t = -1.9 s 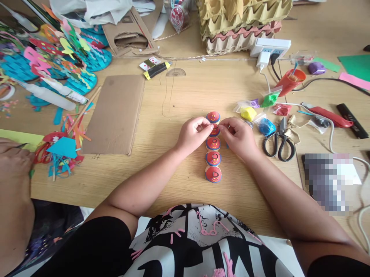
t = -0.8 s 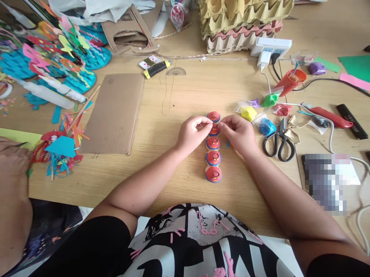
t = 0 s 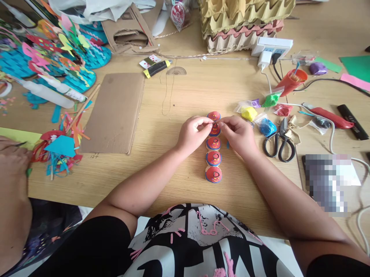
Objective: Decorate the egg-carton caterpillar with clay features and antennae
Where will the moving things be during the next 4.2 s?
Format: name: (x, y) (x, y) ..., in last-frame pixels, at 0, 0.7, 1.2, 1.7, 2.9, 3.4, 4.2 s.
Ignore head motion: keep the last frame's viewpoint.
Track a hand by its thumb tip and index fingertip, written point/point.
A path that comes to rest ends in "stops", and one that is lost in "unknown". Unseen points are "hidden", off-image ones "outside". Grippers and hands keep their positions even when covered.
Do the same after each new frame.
left hand: (210, 125)/(213, 124) (212, 121)/(215, 124) (214, 120)/(215, 125) (213, 120)/(215, 127) (220, 130)/(220, 125) (218, 125)/(217, 122) (207, 117)/(209, 114)
right hand: (217, 122)/(216, 124) (218, 122)/(215, 125) (220, 124)/(216, 130) (221, 128)/(215, 131) (258, 106)/(221, 102) (220, 127)/(222, 127) (229, 117)/(228, 131)

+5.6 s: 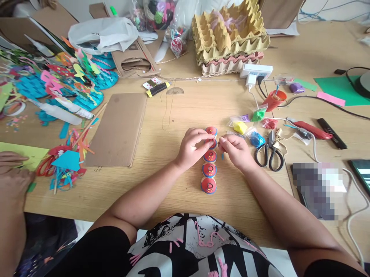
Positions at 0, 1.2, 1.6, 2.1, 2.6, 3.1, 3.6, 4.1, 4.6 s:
left hand: (212, 141)/(214, 138) (211, 140)/(213, 137) (214, 143)/(215, 140) (213, 141)/(215, 141) (213, 141)/(213, 143) (212, 140)/(211, 144) (213, 140)/(212, 141) (202, 137)/(200, 143) (215, 144)/(214, 142)
right hand: (218, 138)/(222, 151) (219, 137)/(218, 144) (222, 134)/(218, 151) (227, 136)/(214, 150) (215, 143)/(214, 142) (213, 143)/(214, 141) (215, 141)/(218, 145) (223, 134)/(223, 143) (216, 141)/(218, 151)

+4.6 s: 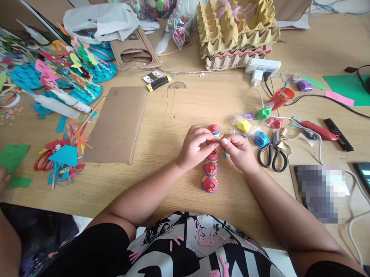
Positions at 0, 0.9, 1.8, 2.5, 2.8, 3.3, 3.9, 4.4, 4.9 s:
left hand: (219, 142)/(218, 140) (217, 140)/(215, 144) (215, 139)/(213, 143) (219, 143)/(217, 133) (219, 142)/(218, 142) (218, 140)/(216, 141) (217, 141)/(218, 141) (217, 139)/(215, 146) (216, 138)/(216, 139)
right hand: (221, 140)/(221, 150) (224, 138)/(223, 151) (220, 144)/(218, 137) (224, 137)/(223, 146) (224, 139)/(220, 149) (218, 142)/(218, 143) (222, 139)/(224, 147) (225, 138)/(223, 151) (220, 139)/(221, 138)

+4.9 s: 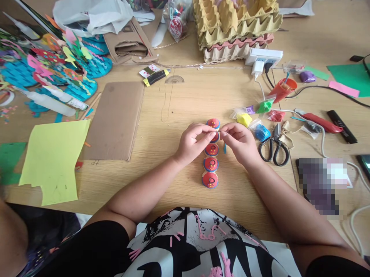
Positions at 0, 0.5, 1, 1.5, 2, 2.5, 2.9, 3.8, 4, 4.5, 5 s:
thin black clay strip: (218, 132) (218, 133) (216, 131) (216, 126) stops
left hand: (215, 132)/(215, 133) (216, 132)/(215, 135) (212, 128)/(212, 130) (213, 124)/(212, 126) (212, 122)/(211, 124) (212, 123)/(211, 125) (211, 123)/(209, 126) (209, 123)/(210, 125) (210, 123)/(211, 125) (211, 123)/(211, 125) (210, 121)/(209, 121)
right hand: (219, 133)/(221, 133) (220, 130)/(220, 138) (219, 135)/(219, 127) (220, 124)/(221, 127) (218, 124)/(219, 127) (217, 126)/(216, 128) (217, 125)/(216, 127) (216, 125)/(215, 127) (216, 125)/(216, 127) (215, 125)/(215, 127) (217, 122)/(217, 124)

